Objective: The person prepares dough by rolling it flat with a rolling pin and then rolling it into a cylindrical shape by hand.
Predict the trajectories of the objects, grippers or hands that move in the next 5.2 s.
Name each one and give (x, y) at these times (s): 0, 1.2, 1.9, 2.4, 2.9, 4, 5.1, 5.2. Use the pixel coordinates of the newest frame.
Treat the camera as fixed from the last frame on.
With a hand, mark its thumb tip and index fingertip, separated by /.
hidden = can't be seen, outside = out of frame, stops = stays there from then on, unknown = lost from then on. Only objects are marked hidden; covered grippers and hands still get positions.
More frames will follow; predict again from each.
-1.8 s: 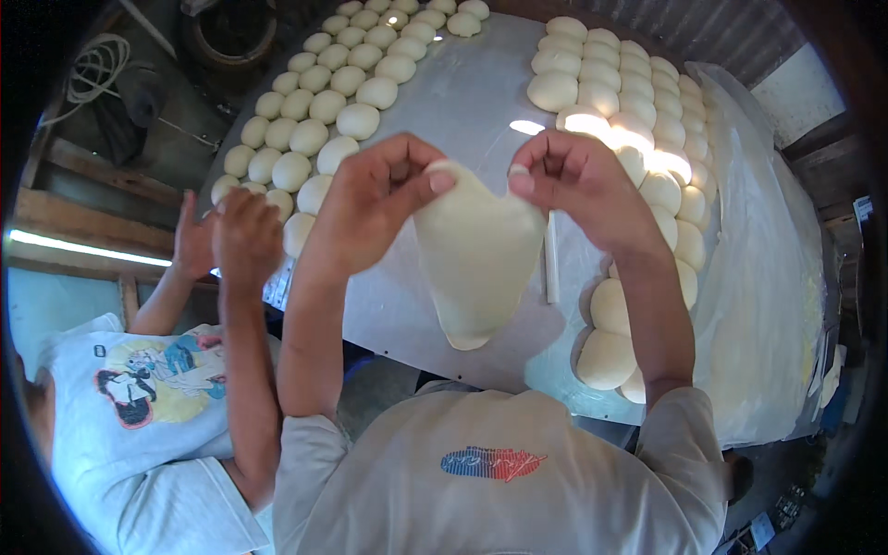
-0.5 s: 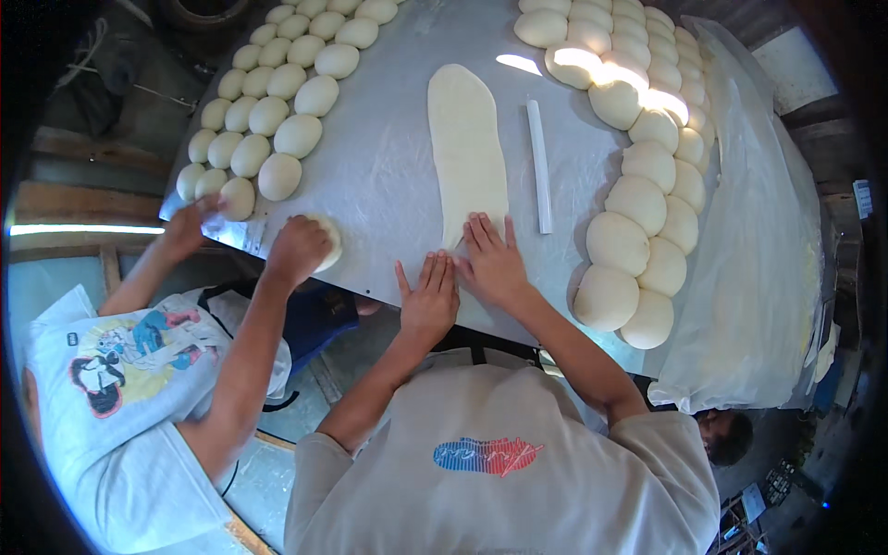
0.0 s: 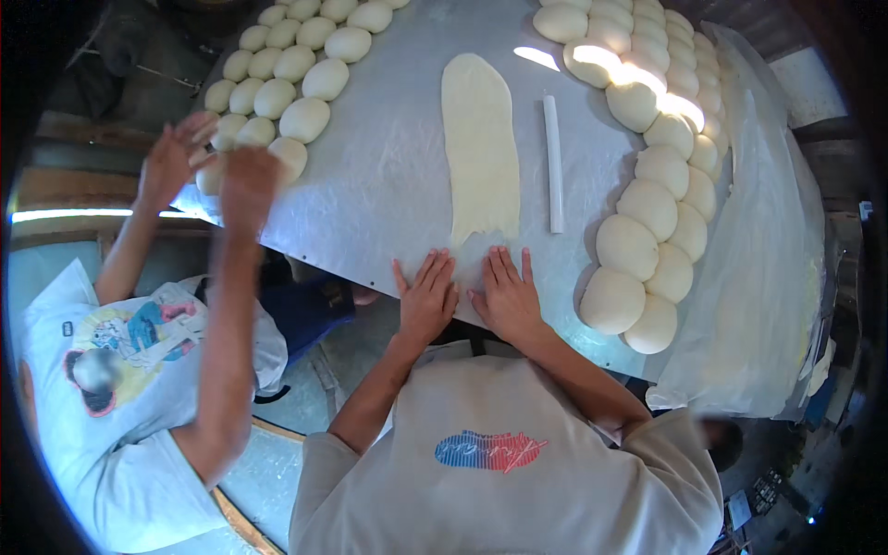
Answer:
left hand: (452, 290)/(448, 260) (421, 258)/(420, 241) (422, 227)/(419, 212) (458, 73)/(454, 65) (454, 32)/(455, 29) (445, 49)/(450, 43) (450, 53)/(445, 49) (454, 45)/(450, 39)
right hand: (474, 295)/(489, 257) (464, 269)/(483, 234) (496, 257)/(496, 233) (504, 156)/(503, 149) (476, 60)/(478, 55) (479, 46)/(476, 44) (486, 44)/(482, 39) (485, 44)/(481, 37)

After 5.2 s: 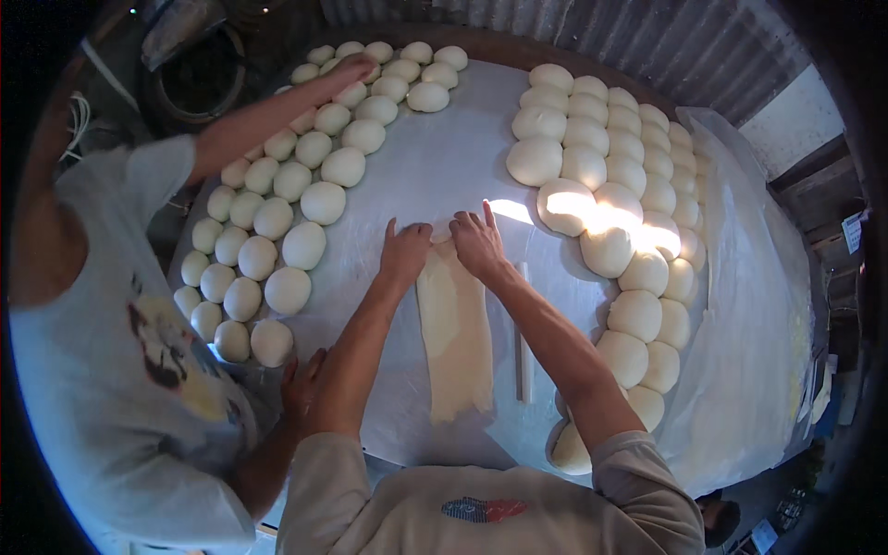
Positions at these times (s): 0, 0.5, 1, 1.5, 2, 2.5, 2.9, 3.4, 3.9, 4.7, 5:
piece of pale dough: (455, 323) (459, 337) (465, 342) (460, 345) (460, 351) (461, 362) (460, 380) (464, 404) (466, 368) (463, 347) (453, 377)
left hand: (430, 246)/(426, 235) (435, 295)/(434, 264) (456, 316)/(437, 286) (446, 338)/(432, 307) (449, 378)/(428, 347) (448, 421)/(421, 382) (445, 477)/(431, 444) (449, 466)/(441, 437) (443, 436)/(450, 416) (452, 313)/(432, 277) (437, 385)/(416, 345)
right hand: (461, 241)/(457, 229) (455, 286)/(464, 245) (469, 316)/(490, 278) (476, 338)/(493, 299) (484, 375)/(497, 342) (484, 412)/(506, 378) (492, 465)/(498, 431) (490, 456)/(488, 431) (493, 440)/(486, 420) (460, 321)/(463, 291) (459, 374)/(466, 339)

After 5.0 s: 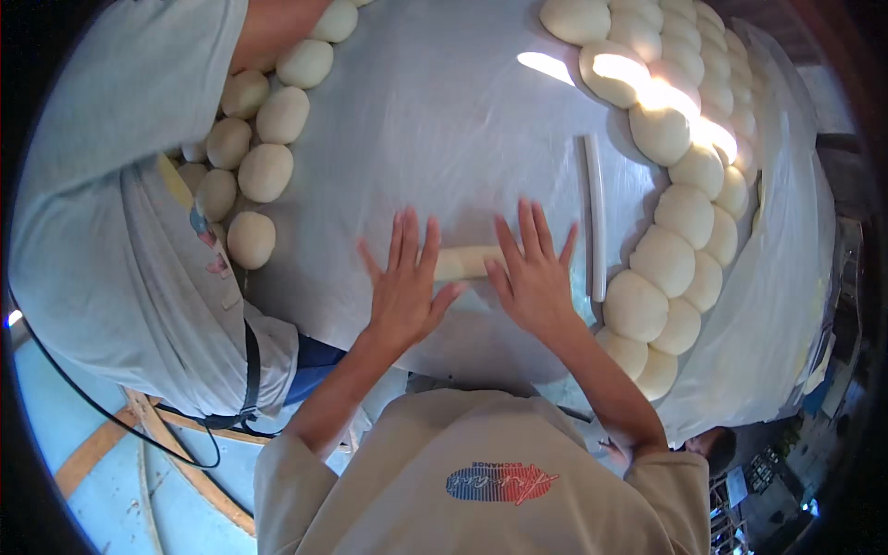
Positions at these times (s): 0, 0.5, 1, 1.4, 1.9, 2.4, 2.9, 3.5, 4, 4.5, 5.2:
piece of pale dough: (468, 262) (480, 255) (485, 303) (514, 324) (649, 531) (608, 493) (546, 358) (546, 358) hidden hidden hidden
piece of pale dough: (613, 72) (613, 72) (613, 72) (613, 72) (613, 72) (613, 72) (613, 72) (613, 72) (613, 72) (647, 62) (511, 168)
left hand: (459, 280)/(430, 222) (489, 213)/(468, 170) (440, 334)/(412, 288) (390, 407)/(359, 332) (605, 332)/(589, 246) (588, 403)/(594, 366) (602, 403)/(613, 382) (585, 403)/(595, 373) (460, 276)/(448, 236) (451, 276)/(435, 231) (430, 294)/(420, 265)
right hand: (489, 264)/(501, 215) (492, 222)/(498, 183) (522, 335)/(544, 294) (427, 346)/(413, 320) (645, 528)/(670, 524) (603, 498)/(614, 496) (577, 419)/(589, 414) (576, 474)/(576, 460) (609, 68)/(661, 53) (713, 61)/(710, 45) (497, 329)/(502, 284)

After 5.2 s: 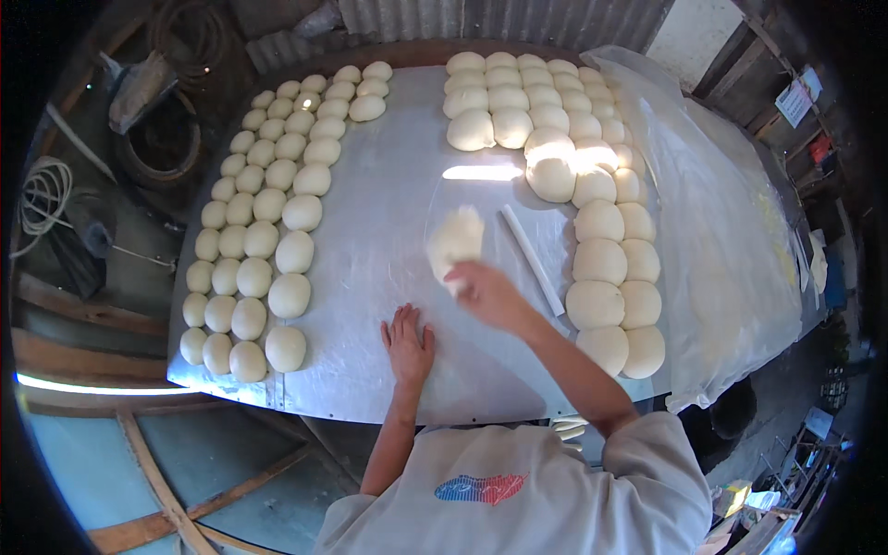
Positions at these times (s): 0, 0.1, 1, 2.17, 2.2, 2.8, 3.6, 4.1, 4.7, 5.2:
piece of pale dough: (455, 247) (450, 287) (451, 281) (451, 281) (451, 281) (451, 281) (451, 281) (451, 281) (451, 281) (450, 293)
white rolling pin: (533, 259) (533, 259) (446, 257) (438, 209) (437, 217) (458, 290) (458, 368) (465, 397) (522, 262) (519, 246)
left hand: (427, 328)/(414, 311) (415, 331)/(402, 315) (408, 212)/(387, 195) (412, 155)/(392, 141) (414, 160)/(393, 142) (444, 264)/(414, 240) (454, 380)/(422, 357) (445, 431)/(427, 402) (428, 217)/(412, 203) (418, 179)/(419, 182)
right hand: (460, 298)/(452, 273) (466, 315)/(464, 278) (446, 204)/(458, 169) (450, 186)/(447, 169) (451, 192)/(450, 174) (462, 256)/(476, 226) (493, 349)/(502, 323) (508, 397)/(510, 381) (523, 268)/(534, 252) (441, 195)/(445, 193)

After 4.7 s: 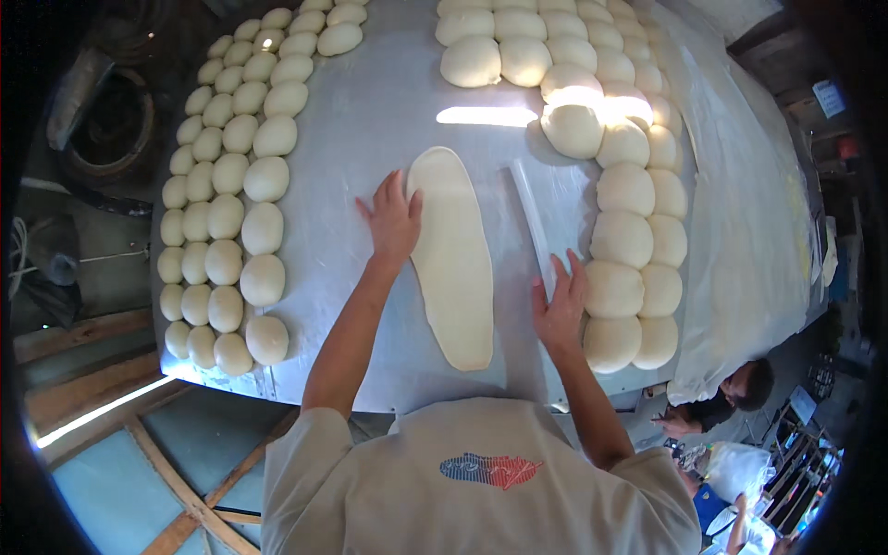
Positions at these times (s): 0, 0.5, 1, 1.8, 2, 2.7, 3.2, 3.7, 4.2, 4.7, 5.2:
piece of pale dough: (452, 258) (449, 262) (466, 332) (443, 239) (449, 260) (457, 284) (453, 287) (449, 305) (455, 314) (455, 314) (451, 255)
left hand: (419, 194)/(398, 174) (403, 150)/(404, 152) (386, 433)/(388, 418) (415, 361)/(413, 354) (434, 388)/(437, 380) (446, 427)/(445, 406) (436, 412)/(431, 388) (428, 409)/(423, 387) (425, 402)/(421, 381) (427, 343)/(421, 326) (423, 139)/(414, 129)
right hand: (542, 276)/(558, 258) (436, 171)/(442, 165) (544, 434)/(538, 410) (499, 355)/(494, 343) (500, 385)/(490, 369) (456, 416)/(460, 390) (454, 407)/(459, 383) (463, 423)/(470, 398) (447, 416)/(450, 386) (467, 412)/(463, 388) (443, 153)/(445, 132)

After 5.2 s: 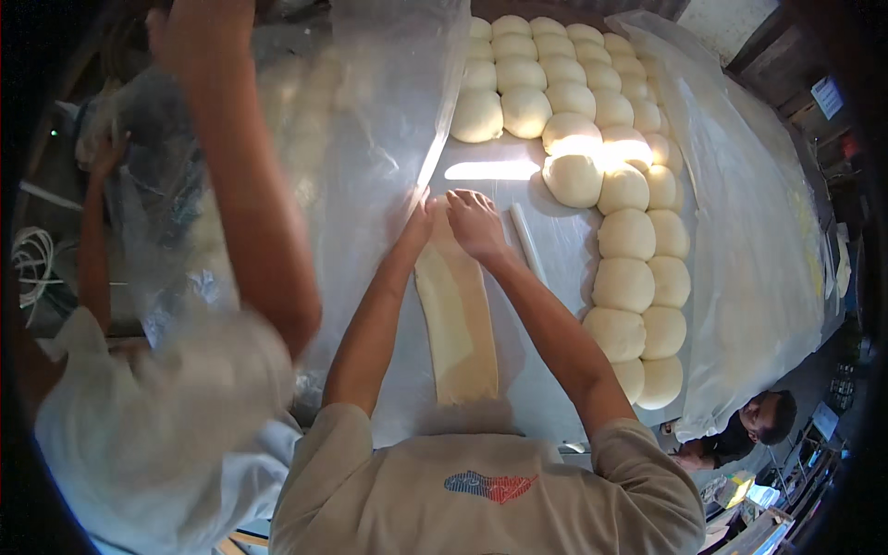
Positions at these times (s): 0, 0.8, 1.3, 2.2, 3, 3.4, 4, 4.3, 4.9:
piece of pale dough: (457, 302) (441, 294) (445, 293) (442, 312) (447, 354) (461, 381) (469, 403) (469, 418) (479, 432)
left hand: (432, 197)/(424, 187) (416, 204)/(409, 205) (415, 223)/(420, 214) (434, 291)/(420, 256) (438, 322)/(411, 286) (434, 380)/(413, 343) (469, 425)/(445, 393) (459, 458)/(441, 431) (449, 449)/(454, 424)
right hand: (449, 212)/(450, 193) (433, 204)/(430, 196) (451, 218)/(443, 206) (450, 280)/(450, 246) (453, 318)/(464, 282) (473, 358)/(489, 319) (482, 411)/(498, 378) (487, 450)/(496, 421) (487, 443)/(482, 424)

